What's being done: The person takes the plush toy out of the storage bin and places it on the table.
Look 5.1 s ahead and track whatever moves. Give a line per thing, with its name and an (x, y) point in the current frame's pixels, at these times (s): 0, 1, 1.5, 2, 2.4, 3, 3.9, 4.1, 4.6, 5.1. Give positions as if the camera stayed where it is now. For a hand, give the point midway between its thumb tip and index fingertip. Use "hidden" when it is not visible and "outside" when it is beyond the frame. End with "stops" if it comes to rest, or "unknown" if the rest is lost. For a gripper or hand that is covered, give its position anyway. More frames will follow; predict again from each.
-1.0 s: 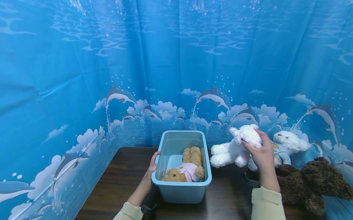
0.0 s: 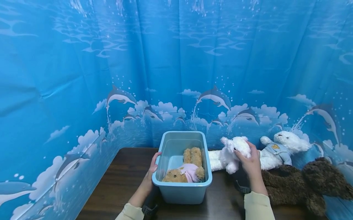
right hand: (237, 147) (244, 149) (250, 152) (254, 152) (267, 150) (263, 128) (205, 115) (186, 127) (167, 154) (165, 175)

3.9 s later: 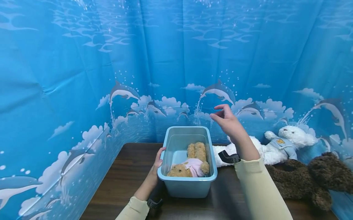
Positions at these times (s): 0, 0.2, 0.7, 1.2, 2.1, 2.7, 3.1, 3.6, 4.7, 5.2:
tan teddy bear in pink shirt: (193, 166) (193, 166) (193, 166) (193, 166) (183, 165) (184, 165) (181, 166) (179, 158) (186, 144) (202, 146)
right hand: (210, 111) (190, 122) (171, 150) (170, 171) (178, 174) (177, 173) (176, 165) (177, 151) (189, 140) (217, 139)

